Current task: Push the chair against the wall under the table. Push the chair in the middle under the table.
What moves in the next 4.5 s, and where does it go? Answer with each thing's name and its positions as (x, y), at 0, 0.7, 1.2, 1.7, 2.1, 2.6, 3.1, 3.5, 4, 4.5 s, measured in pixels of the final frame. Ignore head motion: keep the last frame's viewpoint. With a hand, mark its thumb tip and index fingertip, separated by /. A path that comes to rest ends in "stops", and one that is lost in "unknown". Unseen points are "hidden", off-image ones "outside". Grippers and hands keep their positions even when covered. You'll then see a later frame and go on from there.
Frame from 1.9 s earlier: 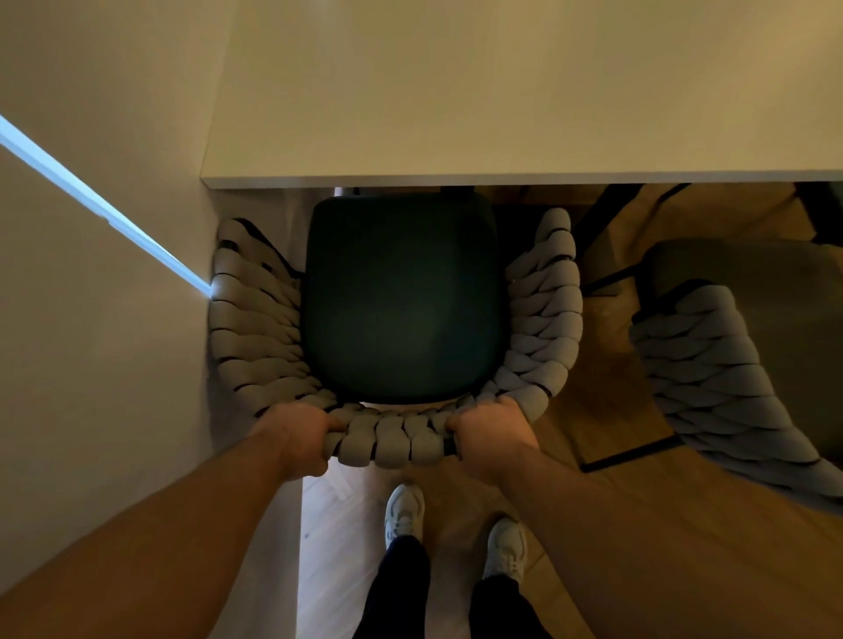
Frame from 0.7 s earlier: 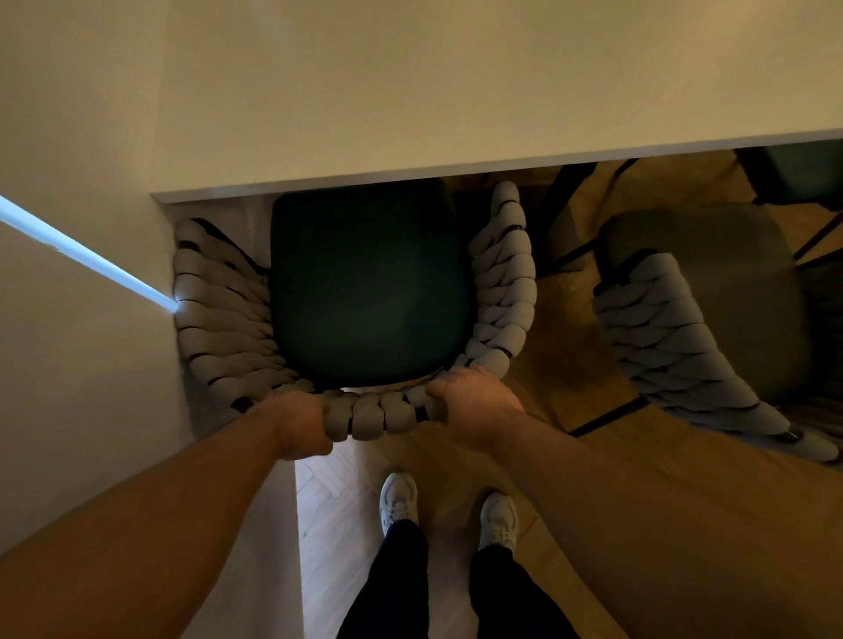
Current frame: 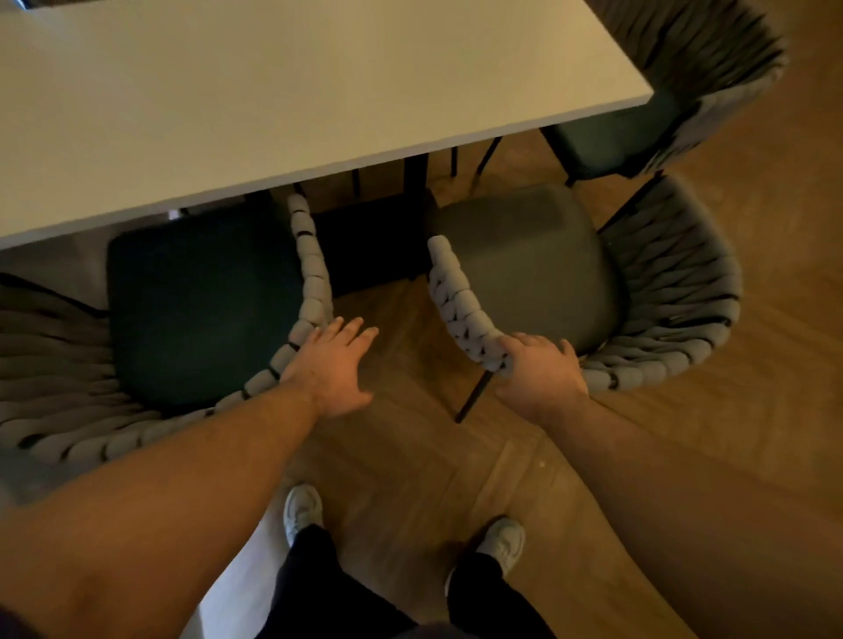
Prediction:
woven chair with olive seat: (553, 283) (534, 293) (523, 294) (517, 291) (512, 279) (484, 286) (454, 272) (453, 260) (452, 262) (447, 266)
left hand: (378, 389)/(375, 319) (573, 379)/(557, 317) (591, 383)/(590, 369) (554, 369)/(552, 367) (512, 349)/(515, 350) (473, 361)/(470, 360) (448, 346)/(452, 345) (454, 323)/(459, 319) (460, 329)/(462, 320) (460, 332)/(467, 322)
right hand: (496, 379)/(494, 339) (662, 367)/(653, 311) (700, 343)/(661, 337) (668, 340)/(638, 334) (641, 375)/(621, 364) (593, 353)/(570, 347) (562, 311)/(536, 306) (563, 285)/(539, 285) (563, 299)/(543, 296) (564, 291)/(547, 294)

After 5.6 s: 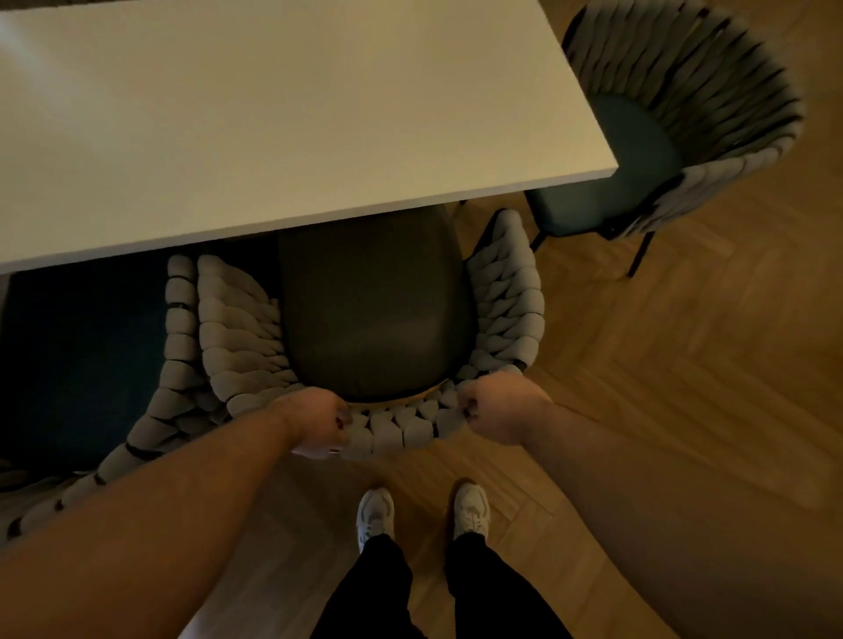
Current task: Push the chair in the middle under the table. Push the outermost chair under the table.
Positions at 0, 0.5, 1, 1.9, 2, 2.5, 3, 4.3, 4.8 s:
woven chair with olive seat: (378, 323) (306, 465) stops
woven chair with teal-green seat: (645, 152) (645, 152) (645, 152) (645, 152) (645, 152) (645, 152) (629, 136) (583, 135) (579, 130)
left hand: (345, 437)/(351, 421) (486, 347)/(480, 318) (682, 268)/(664, 236) (792, 144)/(757, 119) (805, 140)/(762, 117) (802, 116)/(746, 103) (798, 99)/(739, 101) (722, 109)/(707, 114) (716, 104)/(698, 111)
right hand: (478, 412)/(460, 402) (608, 363)/(598, 338) (787, 269)/(769, 238) outside outside (815, 47)/(774, 44) (765, 49)/(713, 65) (680, 46)/(674, 58) (666, 43)/(659, 55)

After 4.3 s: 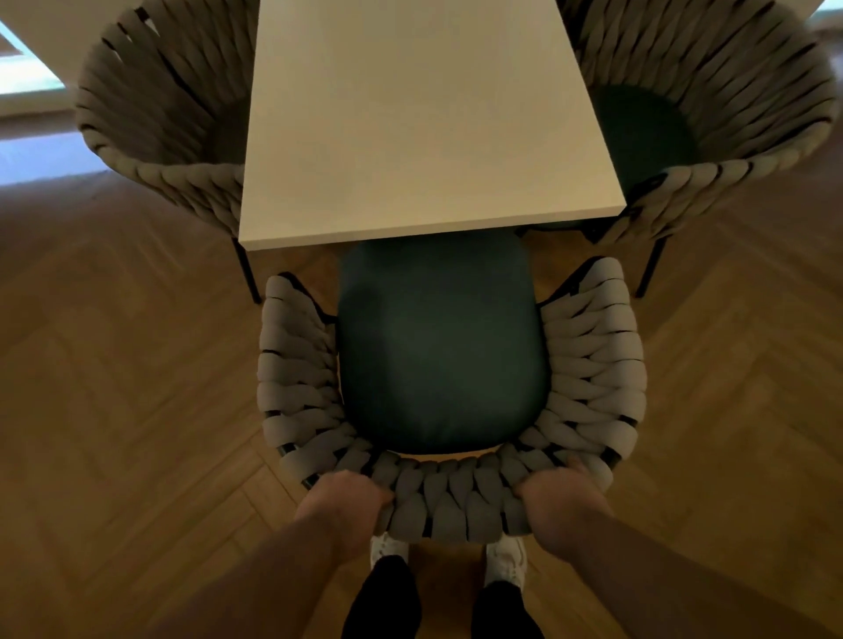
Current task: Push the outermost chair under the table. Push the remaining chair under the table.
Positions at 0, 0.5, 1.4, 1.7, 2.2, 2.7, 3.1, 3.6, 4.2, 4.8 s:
woven chair with teal-green seat: (448, 369) (450, 358) (437, 355) (440, 354) (435, 356) (435, 354) (434, 354) (463, 340) stops
left hand: (370, 506)/(387, 499) (379, 494)/(394, 483) (354, 489)/(377, 480) (356, 488)/(377, 482) (355, 486)/(381, 476) (366, 485)/(389, 476) (364, 502)/(384, 479) (507, 447)/(497, 408) (751, 310)/(710, 272) (818, 163)/(784, 130)
right hand: (538, 499)/(531, 500) (544, 472)/(541, 475) (526, 467)/(526, 470) (528, 469)/(520, 469) (526, 471)/(529, 471) (533, 469)/(533, 469) (534, 472)/(534, 468) (636, 448)/(613, 425) outside outside

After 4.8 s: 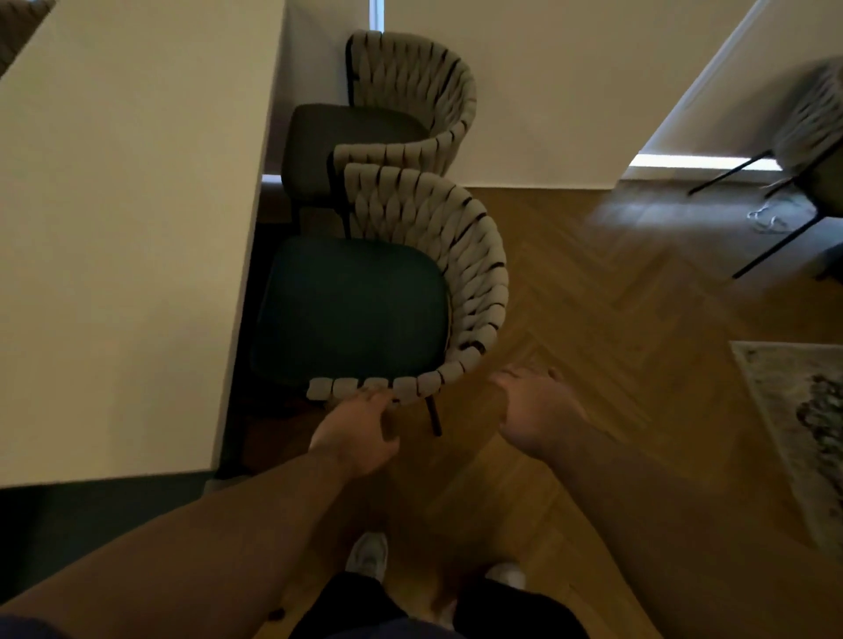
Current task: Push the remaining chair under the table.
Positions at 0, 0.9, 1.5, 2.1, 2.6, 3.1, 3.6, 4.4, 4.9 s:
woven chair with green seat: (379, 296) (395, 287) (392, 289) (361, 274) (381, 286) (371, 299) (369, 298) (340, 303) (337, 297)
left hand: (399, 436)/(394, 386) (478, 351)/(438, 326) (477, 337)/(465, 335) (435, 301)/(427, 298) (473, 320)/(453, 317) (395, 348)/(364, 386) (394, 361)/(380, 377) (387, 341)/(349, 373) (438, 301)/(429, 304)
right hand: (500, 410)/(486, 369) (499, 262)/(464, 254) (483, 242)/(467, 263) (445, 218)/(439, 228) (485, 232)/(463, 241) (412, 186)/(394, 162) (394, 156)/(394, 157) (393, 210)/(369, 189) (432, 226)/(425, 240)

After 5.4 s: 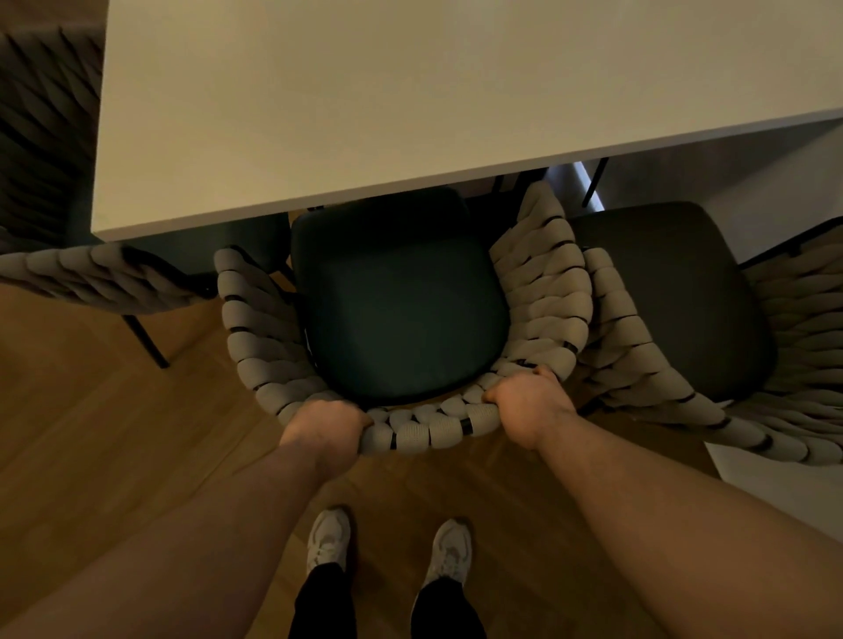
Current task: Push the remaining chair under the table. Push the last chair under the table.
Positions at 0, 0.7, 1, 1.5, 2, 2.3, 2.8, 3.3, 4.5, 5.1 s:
woven chair with green seat: (406, 316) (411, 316) (408, 316) (400, 317) (395, 319) (392, 316) (375, 315) stops
woven chair with olive seat: (705, 319) (705, 319) (705, 319) (705, 319) (705, 319) (705, 319) (705, 319) (729, 319) (704, 315) (684, 323)
left hand: (356, 431)/(369, 429) (371, 419)/(388, 406) (372, 430)/(383, 414) (363, 433)/(374, 424) (358, 436)/(372, 422) (362, 451)/(373, 425) (544, 410)/(543, 341) (770, 436)/(775, 373) (769, 428)/(758, 419) (665, 355)/(606, 346)
right hand: (511, 409)/(487, 401) (518, 398)/(505, 397) (514, 404)/(497, 397) (506, 405)/(489, 400) (497, 412)/(486, 403) (494, 421)/(475, 401) (629, 400)/(626, 360) outside outside/(842, 413) outside

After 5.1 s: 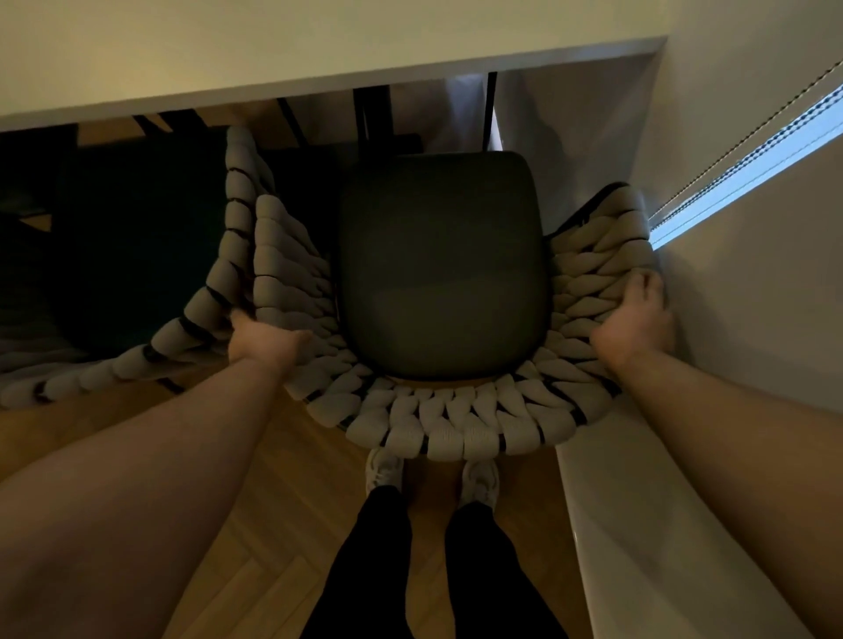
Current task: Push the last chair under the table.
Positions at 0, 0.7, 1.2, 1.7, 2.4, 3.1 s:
woven chair with olive seat: (450, 296) (457, 264) (447, 260) (450, 248) (443, 234) (441, 220)
left hand: (307, 329)/(253, 315) (302, 315)/(278, 295) (315, 302)/(270, 279) (385, 352)/(393, 349) (383, 340)/(396, 330) (389, 333)/(399, 316)
right hand: (600, 321)/(639, 272) (648, 291)/(661, 289) (602, 280)/(644, 257) (521, 361)/(507, 343) (523, 327)/(505, 320) (525, 315)/(511, 307)

